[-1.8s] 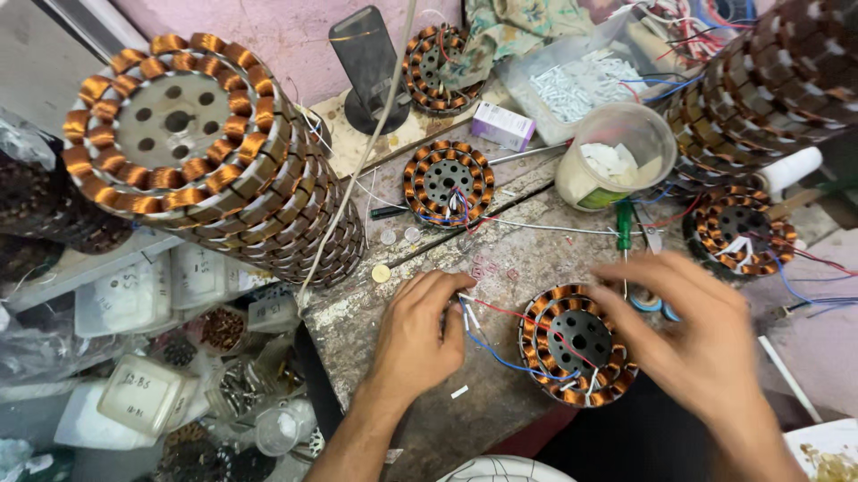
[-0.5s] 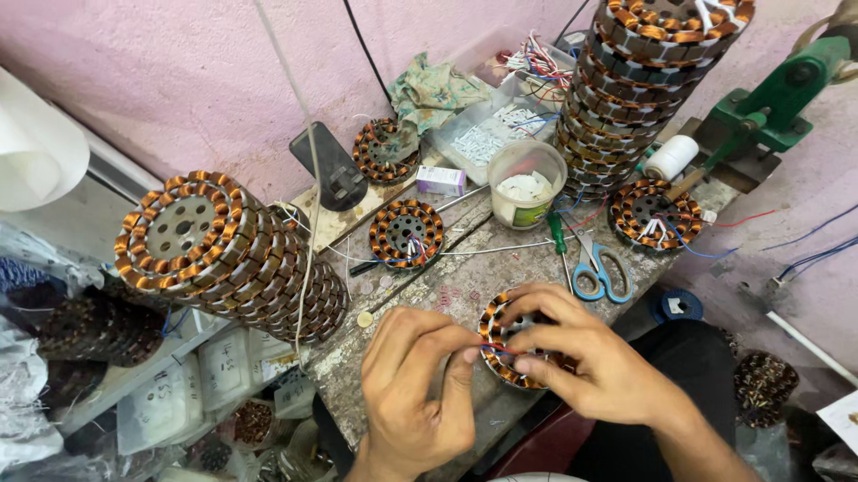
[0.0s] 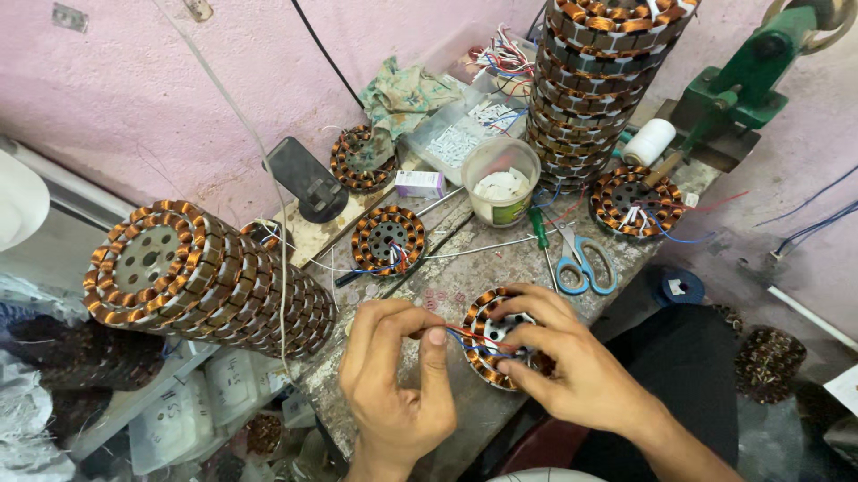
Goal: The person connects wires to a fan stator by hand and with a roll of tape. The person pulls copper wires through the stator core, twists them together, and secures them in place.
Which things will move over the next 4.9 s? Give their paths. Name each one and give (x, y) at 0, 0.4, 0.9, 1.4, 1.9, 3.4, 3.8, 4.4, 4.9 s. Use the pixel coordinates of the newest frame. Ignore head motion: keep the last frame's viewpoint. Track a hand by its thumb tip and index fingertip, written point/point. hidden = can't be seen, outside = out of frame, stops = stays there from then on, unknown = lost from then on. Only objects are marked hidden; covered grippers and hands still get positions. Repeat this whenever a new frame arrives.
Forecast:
red, blue and black lead wires: (469, 337) (451, 325) (461, 287) stops
left hand: (433, 326)/(429, 320) (417, 312)/(415, 304) (505, 359)/(511, 343) (508, 359)/(515, 340) (512, 354)/(514, 343) (504, 360)/(521, 345) (511, 356)/(514, 333) (503, 367)/(495, 354) (501, 361)/(506, 349)
right hand: (499, 376)/(498, 352) (508, 384)/(505, 348) (537, 365)/(537, 343) (531, 366)/(536, 351) (535, 362)/(535, 350) (535, 361)/(536, 331) (532, 371)/(532, 355) (522, 365)/(523, 347) (523, 366)/(524, 351)

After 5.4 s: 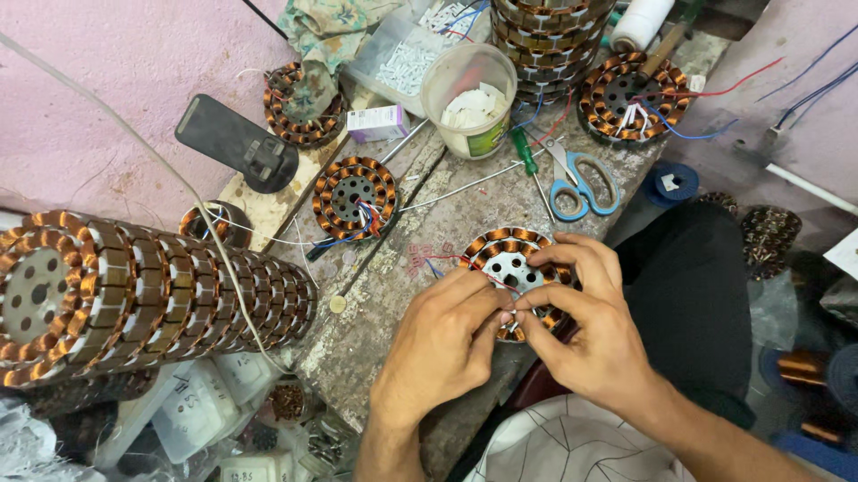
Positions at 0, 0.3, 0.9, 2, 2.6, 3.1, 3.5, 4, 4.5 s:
red, blue and black lead wires: (442, 265) (442, 265) (442, 265) (442, 265) (442, 265) (442, 265) (442, 265) (480, 251) (519, 272)
left hand: (502, 321)/(502, 308) (497, 325)/(509, 312) (481, 332)/(480, 320) (488, 338)/(484, 329) (482, 342)/(489, 328) (485, 343)/(494, 326) (485, 353)/(506, 329) (503, 319)/(502, 313) (530, 291)/(521, 261)
right hand: (526, 321)/(525, 306) (538, 321)/(535, 298) (517, 335)/(518, 318) (514, 337)/(514, 324) (509, 339)/(510, 326) (508, 337)/(510, 322) (522, 346)/(528, 307) (498, 237)/(474, 200) (569, 278)/(543, 263)

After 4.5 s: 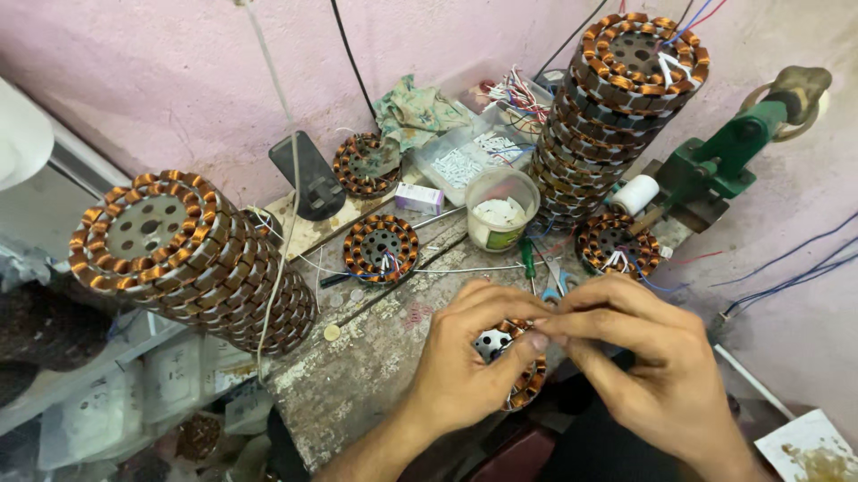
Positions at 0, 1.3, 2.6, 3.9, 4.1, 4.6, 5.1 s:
red, blue and black lead wires: (539, 321) (517, 371) (542, 344) (513, 352) (520, 355) (520, 357) (537, 359)
left hand: (540, 342)/(538, 317) (518, 383)/(511, 374) (523, 347)/(515, 303) (516, 393)/(504, 371) (516, 398)/(509, 374) (515, 394)/(509, 369) (507, 389)/(510, 367)
right hand: (569, 342)/(555, 323) (446, 293)/(443, 283) (556, 371)/(560, 350) (553, 343)/(531, 320) (560, 357)/(531, 329) (561, 347)/(555, 333) (584, 355)/(579, 343)

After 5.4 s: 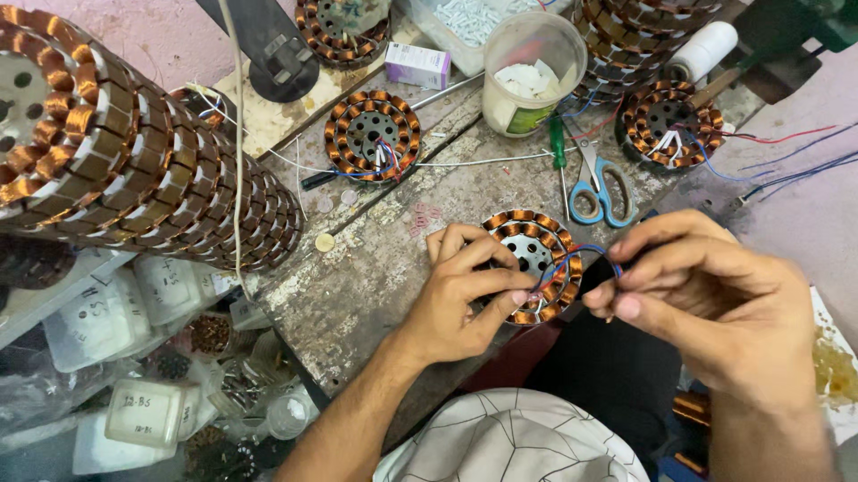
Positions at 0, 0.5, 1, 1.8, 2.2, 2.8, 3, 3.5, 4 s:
red, blue and black lead wires: (579, 254) (567, 268) (562, 268) (564, 275) (561, 269) (553, 258) stops
right hand: (631, 298)/(637, 271) (575, 305)/(571, 287) (556, 293)/(560, 277) (556, 300)/(553, 279) (549, 300)/(559, 279) (544, 284)/(548, 277) (546, 287)/(546, 271) (546, 294)/(554, 274) (554, 272)/(548, 257)

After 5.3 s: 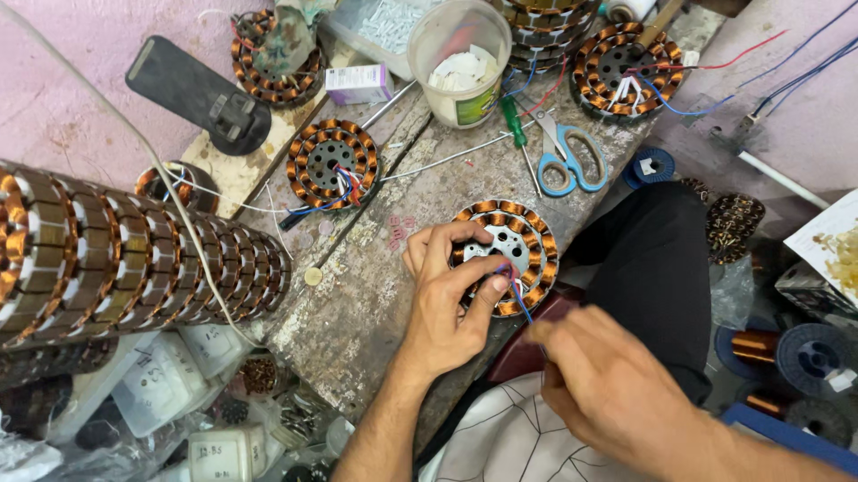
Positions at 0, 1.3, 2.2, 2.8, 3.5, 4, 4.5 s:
red, blue and black lead wires: (519, 297) (520, 336) (505, 342) (529, 332) (528, 343) (469, 257) (468, 280)
left hand: (507, 285)/(507, 269) (504, 289)/(514, 274) (506, 289)/(514, 273) (506, 285)/(513, 272) (499, 289)/(509, 266) (506, 286)/(502, 269) (489, 284)/(496, 250)
right hand: (550, 385)/(533, 335) (534, 328)/(567, 297) (504, 356)/(511, 349) (542, 375)/(554, 359) (582, 423)/(551, 377) (542, 295)/(546, 273) (507, 341)/(510, 291)

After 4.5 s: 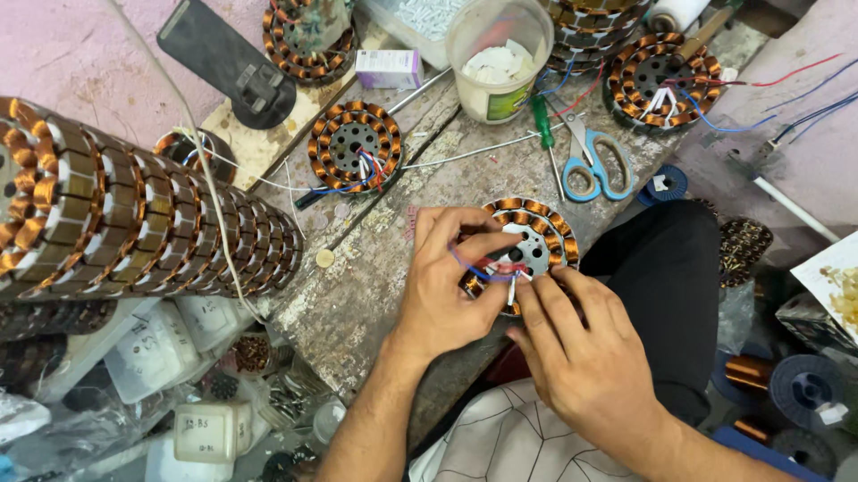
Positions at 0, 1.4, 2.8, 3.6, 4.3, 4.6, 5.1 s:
red, blue and black lead wires: (483, 269) (529, 301) (507, 246) (562, 285) (564, 316) (557, 343) (564, 344)
left hand: (502, 275)/(514, 242) (496, 274)/(502, 214) (527, 252)/(551, 247) (558, 291)/(558, 283) (545, 319)/(537, 294) (541, 353)/(543, 289) (536, 352)/(536, 303)
right hand: (516, 334)/(524, 284) (541, 290)/(523, 269) (526, 329)/(529, 285) (738, 231)/(762, 245) (590, 336)/(604, 284) (547, 365)/(554, 342) (544, 365)/(552, 340)

